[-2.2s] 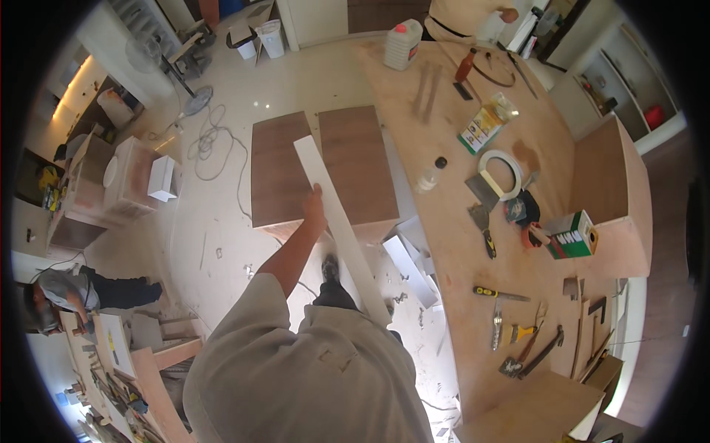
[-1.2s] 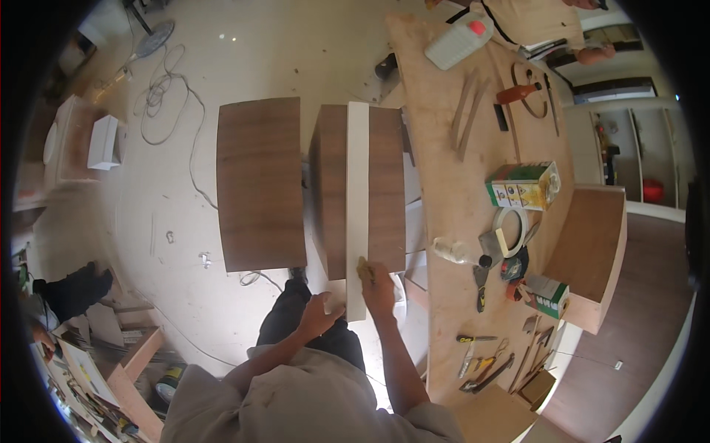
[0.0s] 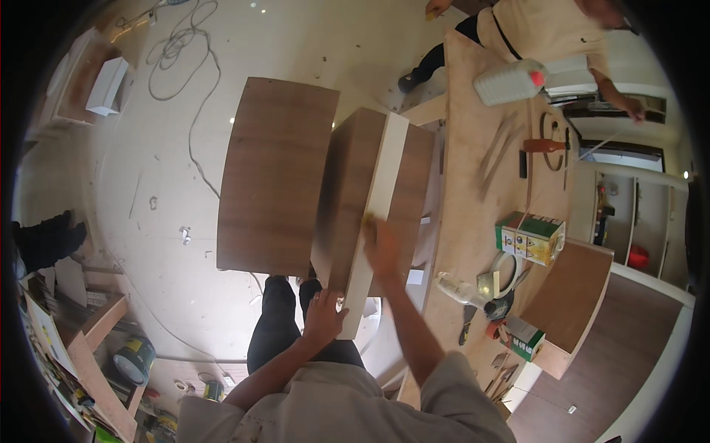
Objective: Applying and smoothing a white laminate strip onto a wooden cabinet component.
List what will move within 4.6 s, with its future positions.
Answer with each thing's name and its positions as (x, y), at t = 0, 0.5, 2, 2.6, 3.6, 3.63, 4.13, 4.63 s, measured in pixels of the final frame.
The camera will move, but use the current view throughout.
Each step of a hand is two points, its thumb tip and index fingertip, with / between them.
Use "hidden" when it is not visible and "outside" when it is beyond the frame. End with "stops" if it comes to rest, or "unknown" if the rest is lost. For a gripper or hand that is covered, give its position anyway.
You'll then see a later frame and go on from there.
long white laminate strip: (373, 224) (377, 219) (381, 218) (377, 219) (375, 222) (377, 222) (385, 228) (389, 232)
yellow cloth: (369, 225) (375, 232) (401, 119) (407, 121) (380, 169) (381, 180) (376, 263) (367, 287)
left hand: (344, 310)/(339, 293) (353, 288)/(361, 245) (357, 291)/(372, 244) (352, 290)/(367, 245) (350, 290)/(364, 243) (350, 290)/(365, 243) (363, 274)/(358, 250) (355, 303)/(352, 299)
right hand: (367, 227)/(372, 215) (373, 237)/(376, 222) (399, 118)/(402, 110) (402, 119)/(406, 114) (375, 184)/(378, 166) (378, 192)/(381, 173) (379, 265)/(385, 247) (398, 280)/(393, 272)

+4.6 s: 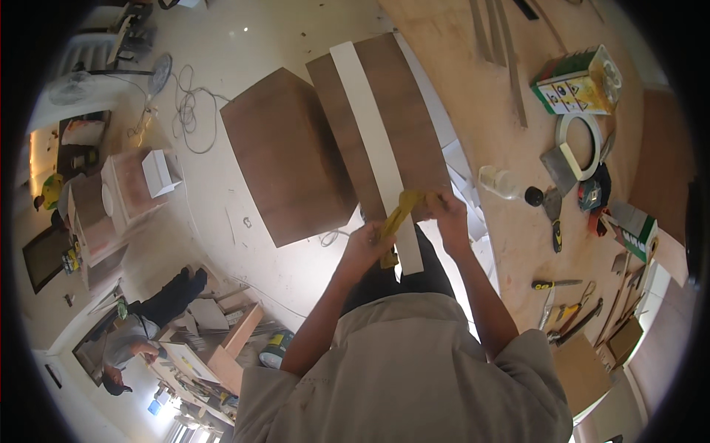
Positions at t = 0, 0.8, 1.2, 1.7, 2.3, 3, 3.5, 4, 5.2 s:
long white laminate strip: (380, 153) (380, 153) (380, 153) (380, 153) (383, 146) (390, 155) (396, 153) (399, 153) (404, 153)
yellow cloth: (399, 216) (375, 213) (373, 215) (398, 225) (375, 155) (370, 141) (395, 184) (373, 99) (347, 62)
left hand: (390, 237)/(390, 232) (372, 216)/(376, 219) (363, 234)/(360, 223) (385, 254)/(385, 250) (381, 255)/(382, 246) (393, 263)/(390, 257) (408, 261)/(403, 245) stops
right hand: (430, 197)/(424, 190) (394, 199)/(385, 197) (386, 225)/(397, 222) (398, 219)/(404, 209) (368, 180)/(376, 151) (381, 155)/(365, 139) (395, 188)/(396, 185) (371, 102)/(374, 100) (351, 64)/(349, 63)

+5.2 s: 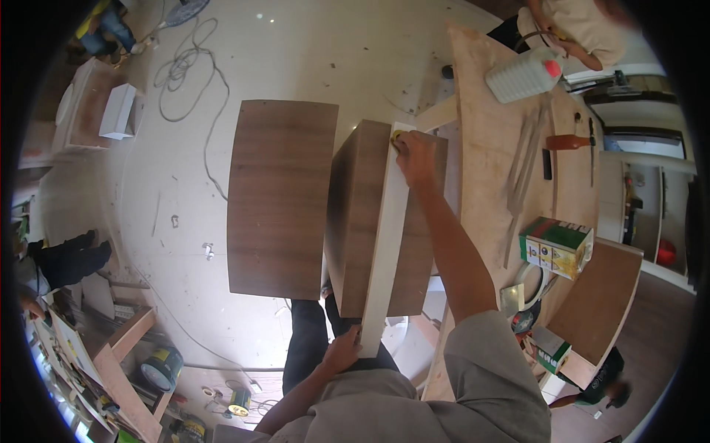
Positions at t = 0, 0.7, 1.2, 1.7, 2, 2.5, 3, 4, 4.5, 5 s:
yellow cloth: (397, 138) (390, 198) (392, 138) (388, 125) (391, 148) (405, 148) (415, 129) (386, 207) (331, 351) (346, 370)
left hand: (360, 344)/(359, 326) (373, 338)/(371, 328) (375, 338)/(371, 326) (382, 327)/(374, 317) (383, 326)/(377, 314) (384, 328)/(377, 318) (383, 329)/(377, 318) (365, 317)/(359, 316) (328, 322)/(341, 320) (344, 374)/(345, 362)
right hand: (399, 142)/(399, 141) (386, 207)/(389, 195) (392, 148)/(390, 140) (389, 127)/(391, 120) (392, 157)/(392, 147) (403, 154)/(409, 141) (414, 133)/(418, 123) (387, 210)/(391, 199) (336, 341)/(326, 329) (348, 374)/(359, 366)

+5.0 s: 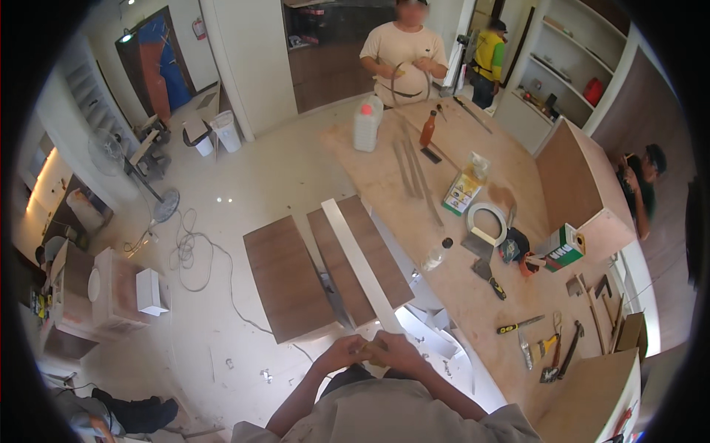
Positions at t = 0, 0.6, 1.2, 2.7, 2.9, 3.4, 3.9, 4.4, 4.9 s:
yellow cloth: (369, 349) (426, 383) (427, 396) (373, 359) (389, 358) (406, 366) (397, 356) (379, 347) (351, 338)
left hand: (368, 352)/(367, 346) (428, 375)/(430, 378) (413, 386)/(410, 385) (353, 361)/(348, 353) (370, 361)/(367, 356) (391, 354)/(384, 351) (390, 358)/(377, 344) (358, 348)/(367, 344) (332, 344)/(342, 335)
right hand: (368, 347)/(379, 344) (444, 381)/(449, 372) (445, 392)/(441, 387) (390, 355)/(390, 350) (410, 350)/(409, 347) (421, 355)/(415, 340) (409, 348)/(402, 335) (399, 344)/(391, 342) (372, 325)/(368, 321)

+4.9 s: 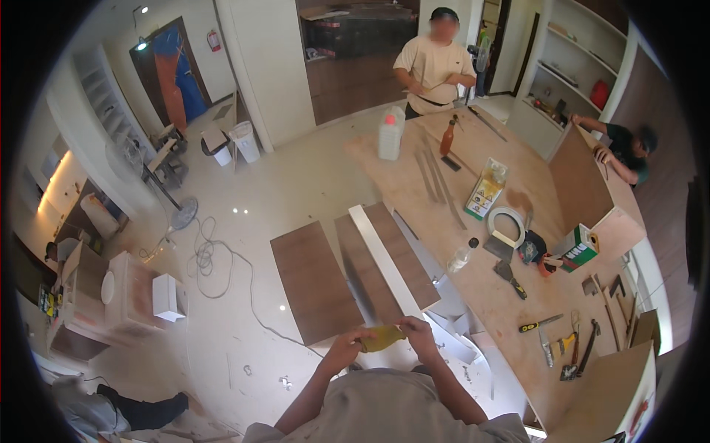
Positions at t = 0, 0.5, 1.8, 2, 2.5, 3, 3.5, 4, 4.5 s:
yellow cloth: (382, 338) (363, 320) (395, 319) (394, 326) (372, 346) (355, 330) (430, 268) (427, 238) (426, 227)
left hand: (364, 344)/(374, 335) (370, 343)/(377, 323) (385, 329)/(380, 320) (387, 325)/(392, 320) (360, 339)/(366, 328) (332, 339)/(337, 333) (326, 353)/(328, 346) (306, 389)/(305, 384) (309, 399)/(307, 396)
right hand: (402, 325)/(398, 321) (382, 319)/(363, 325) (401, 317)/(394, 315) (398, 324)/(393, 319) (378, 338)/(371, 326) (364, 327)/(357, 320) (457, 237)/(435, 255) (453, 202)/(432, 223) (448, 185)/(432, 217)

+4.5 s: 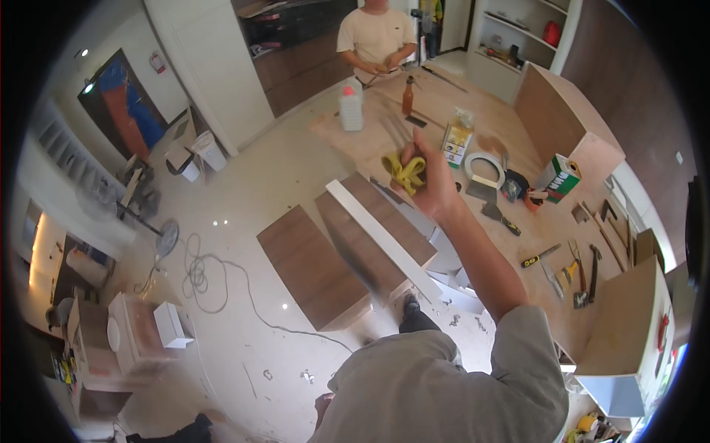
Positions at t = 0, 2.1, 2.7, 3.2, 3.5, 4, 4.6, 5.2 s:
yellow cloth: (405, 173) (423, 149) (342, 321) (349, 328) (347, 334) (354, 332) (359, 320) (348, 318)
left hand: (335, 386)/(333, 383) (331, 378)/(333, 374) (321, 344)/(324, 338) (317, 324)/(343, 317) (343, 332)/(343, 321) (348, 333)/(347, 321) (356, 321)/(354, 309) (345, 324)/(340, 314)
right hand: (417, 129)/(409, 161) (421, 160)/(438, 123) (348, 307)/(335, 309) (348, 323)/(340, 320) (349, 330)/(343, 325) (359, 327)/(351, 322) (373, 314)/(362, 317) (353, 308)/(353, 303)

